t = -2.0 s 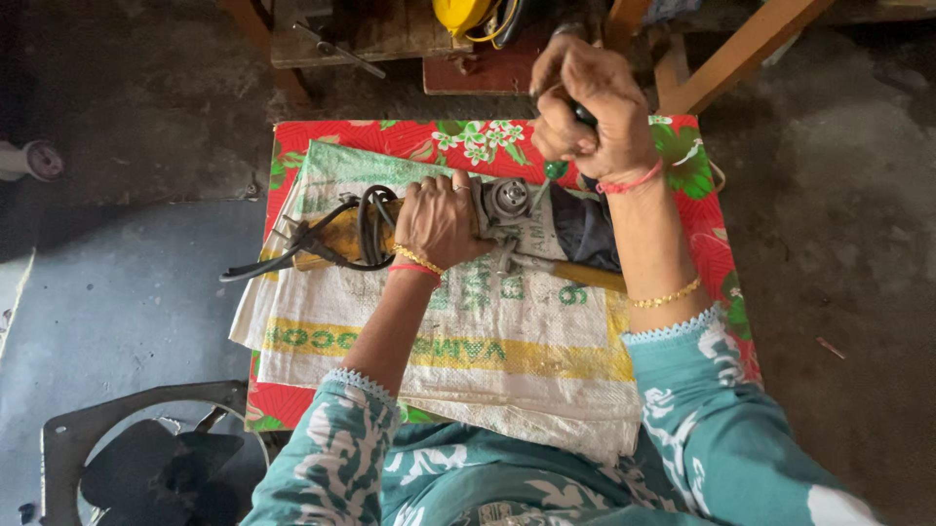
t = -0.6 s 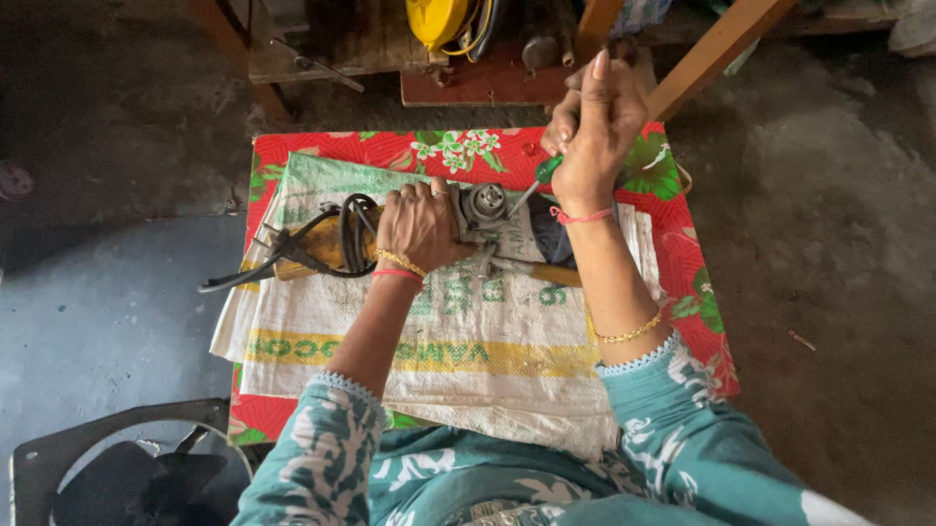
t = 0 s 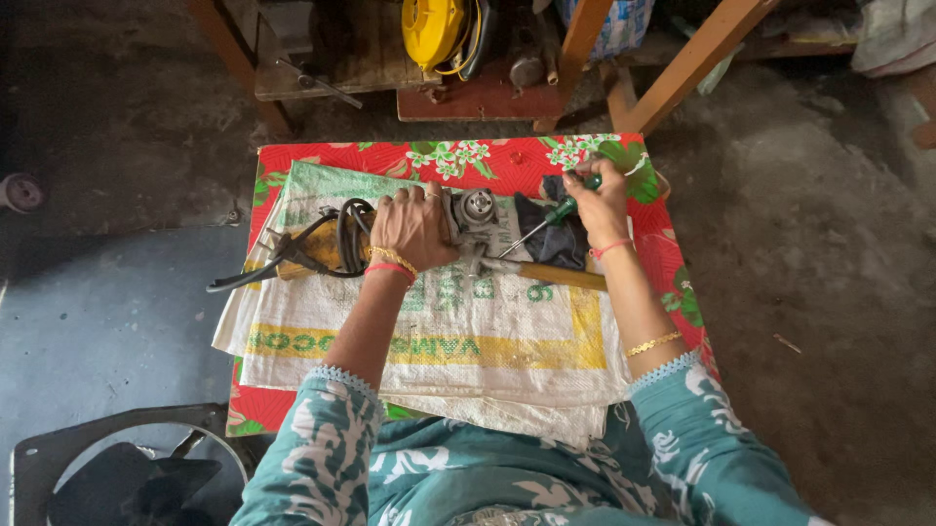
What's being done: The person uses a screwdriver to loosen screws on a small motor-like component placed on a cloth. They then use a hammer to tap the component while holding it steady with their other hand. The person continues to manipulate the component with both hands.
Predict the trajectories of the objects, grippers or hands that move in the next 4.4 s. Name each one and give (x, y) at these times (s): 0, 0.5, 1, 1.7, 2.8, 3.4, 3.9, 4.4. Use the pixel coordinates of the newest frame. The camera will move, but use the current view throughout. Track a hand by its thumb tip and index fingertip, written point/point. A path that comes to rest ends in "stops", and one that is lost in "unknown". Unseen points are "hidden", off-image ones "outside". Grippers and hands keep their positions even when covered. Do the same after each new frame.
green-handled screwdriver: (556, 216) (536, 214) (536, 215) (548, 170) (535, 242) (545, 182) (542, 186) (530, 181)
left hand: (471, 259)/(424, 192) (442, 237)/(421, 192) (439, 241)/(398, 178) (443, 235)/(403, 169) (447, 237)/(402, 178) (455, 246)/(404, 167) stops
right hand: (557, 167)/(573, 157) (532, 174)/(568, 150) (531, 180)/(559, 161) (514, 178)/(525, 176) (497, 239)/(507, 251) (505, 174)/(520, 182) (500, 179)/(515, 186) (491, 187)/(510, 181)

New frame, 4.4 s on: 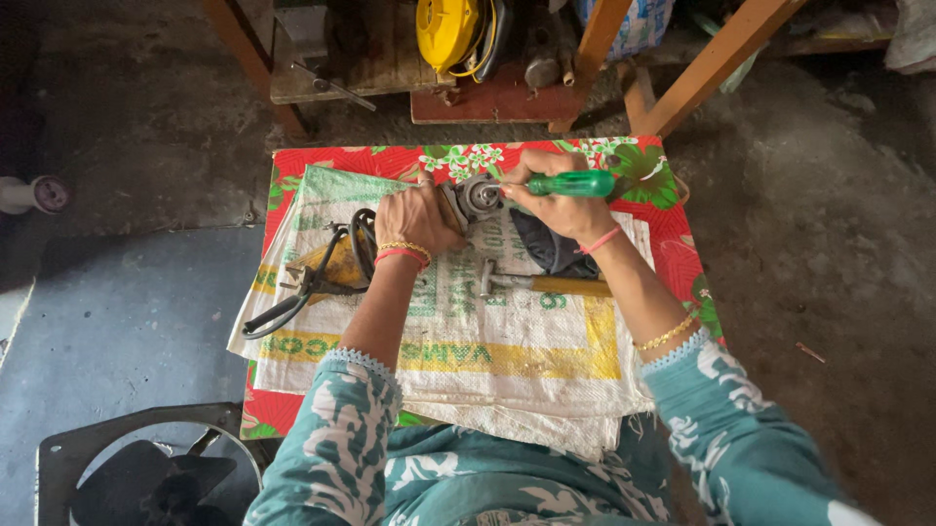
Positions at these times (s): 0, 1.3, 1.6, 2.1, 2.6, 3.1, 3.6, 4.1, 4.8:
green-handled screwdriver: (544, 184) (558, 201) (553, 207) (547, 189) (521, 197) (555, 205) (553, 197) (574, 224) (555, 196)
left hand: (466, 248)/(413, 166) (465, 244)/(413, 166) (462, 247)/(415, 169) (463, 247)/(414, 171) (461, 241)/(417, 168) (466, 247)/(414, 167) (465, 246)/(417, 170) (458, 219)/(418, 165) (464, 243)/(416, 168)
right hand: (505, 190)/(524, 185) (518, 187)/(531, 196) (516, 193)/(530, 199) (509, 179)/(522, 191) (482, 204)/(501, 200) (511, 202)/(522, 196) (508, 196)/(522, 194) (526, 197)/(531, 210) (509, 186)/(524, 193)

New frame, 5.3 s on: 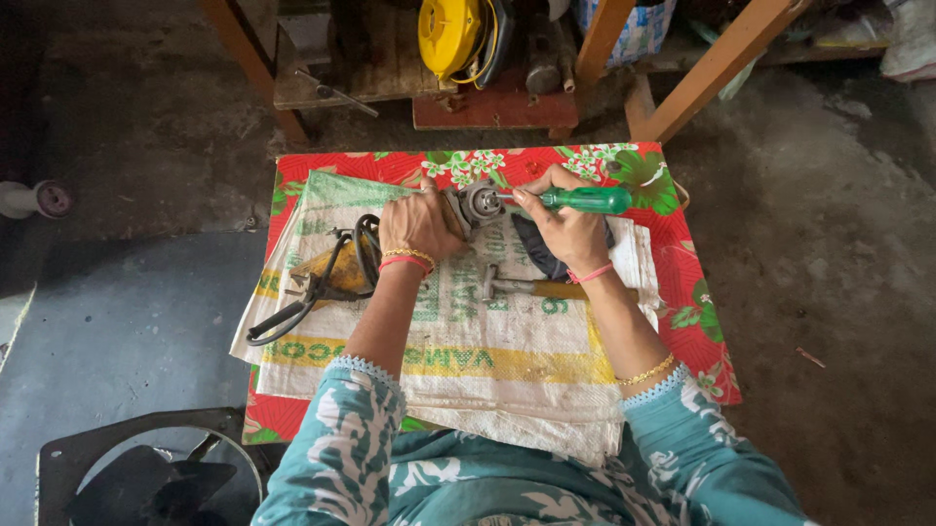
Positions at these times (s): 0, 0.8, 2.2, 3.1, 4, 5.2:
green-handled screwdriver: (560, 197) (548, 194) (552, 199) (551, 198) (562, 232) (554, 211)
right hand: (516, 192)/(534, 196) (510, 190)/(527, 195) (512, 189)/(529, 195) (509, 190)/(527, 194) (516, 207)/(524, 213) (511, 194)/(527, 202)

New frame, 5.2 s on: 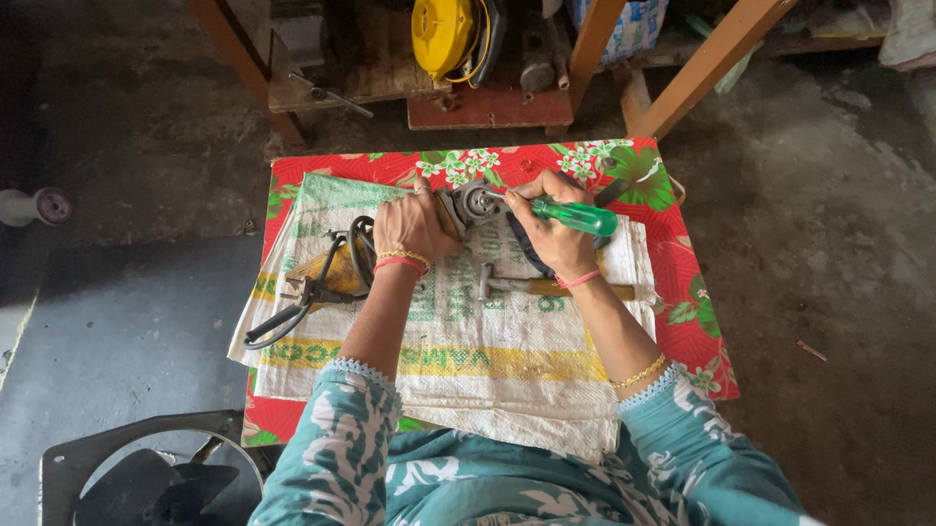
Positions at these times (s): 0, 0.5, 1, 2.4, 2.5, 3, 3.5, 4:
green-handled screwdriver: (550, 209) (591, 204) (554, 224) (505, 246) stops
small wooden-handled hammer: (553, 288) (553, 288) (553, 288) (553, 288) (553, 288) (557, 291) (561, 294) (554, 251)
left hand: (464, 252)/(412, 175) (465, 252)/(412, 174) (454, 261)/(421, 187) (448, 270)/(426, 214) (449, 269)/(427, 214) (449, 269)/(427, 213) stops
right hand: (507, 193)/(523, 200) (554, 212)/(572, 215) (549, 240)/(555, 214) (519, 306)/(517, 284) (521, 312)/(517, 286) (546, 309)/(532, 291) (537, 306)/(539, 299) (545, 226)/(531, 238)

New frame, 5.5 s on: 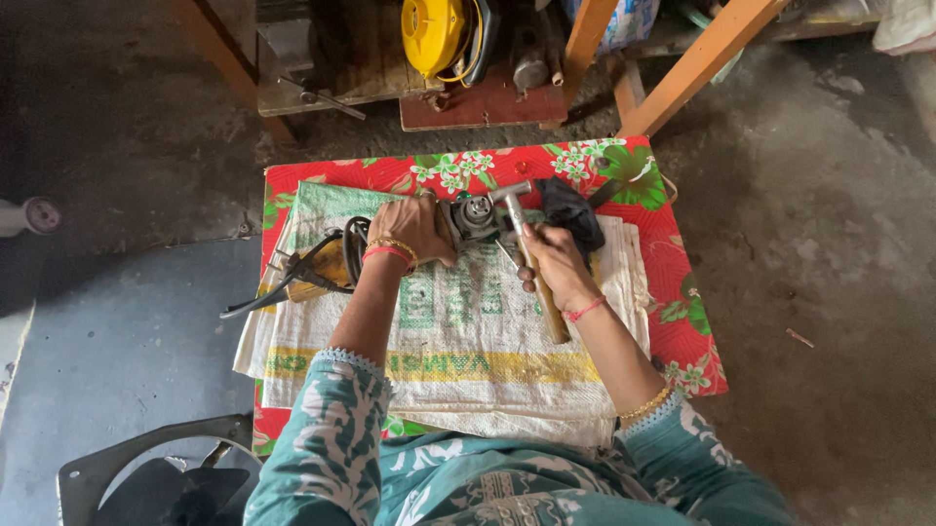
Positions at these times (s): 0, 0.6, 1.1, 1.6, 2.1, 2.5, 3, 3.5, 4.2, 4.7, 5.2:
small wooden-handled hammer: (535, 263) (537, 261) (523, 272) (525, 264) (548, 212) (547, 175) (549, 180) (571, 223) (561, 217) (563, 227) (563, 235)
left hand: (452, 263)/(425, 212) (452, 265)/(423, 218) (451, 264)/(428, 218) (454, 267)/(426, 219) (455, 263)/(422, 191) (455, 260)/(422, 189) (458, 262)/(422, 188) (452, 259)/(428, 211) (451, 259)/(425, 205) stops
right hand: (526, 228)/(514, 239) (522, 225)/(517, 237) (492, 271)/(481, 242) (496, 259)/(489, 233) (521, 197)/(528, 184) (517, 168)/(524, 173) (518, 179)/(524, 177) (541, 244)/(544, 226) (534, 238)/(533, 225) (530, 250)/(530, 229) (530, 248)/(533, 228)

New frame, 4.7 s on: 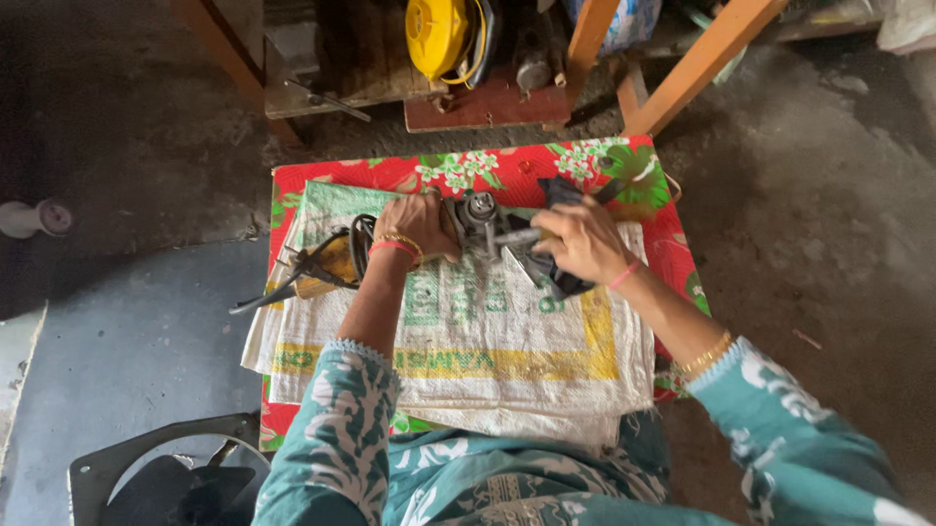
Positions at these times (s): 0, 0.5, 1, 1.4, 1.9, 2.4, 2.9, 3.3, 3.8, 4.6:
small wooden-handled hammer: (567, 226) (568, 234) (547, 227) (550, 236) (548, 198) (549, 198) (526, 248) (515, 254) (523, 225) (544, 226)
left hand: (456, 259)/(430, 207) (459, 258)/(429, 202) (448, 269)/(414, 215) stops
right hand: (535, 250)/(535, 229) (534, 248)/(538, 228) (539, 242)/(542, 229) (521, 234)/(517, 212) (522, 208)/(505, 198) (525, 208)/(510, 200) (510, 235)/(509, 201) (498, 237)/(489, 215) (502, 206)/(493, 201) (523, 202)/(526, 182)

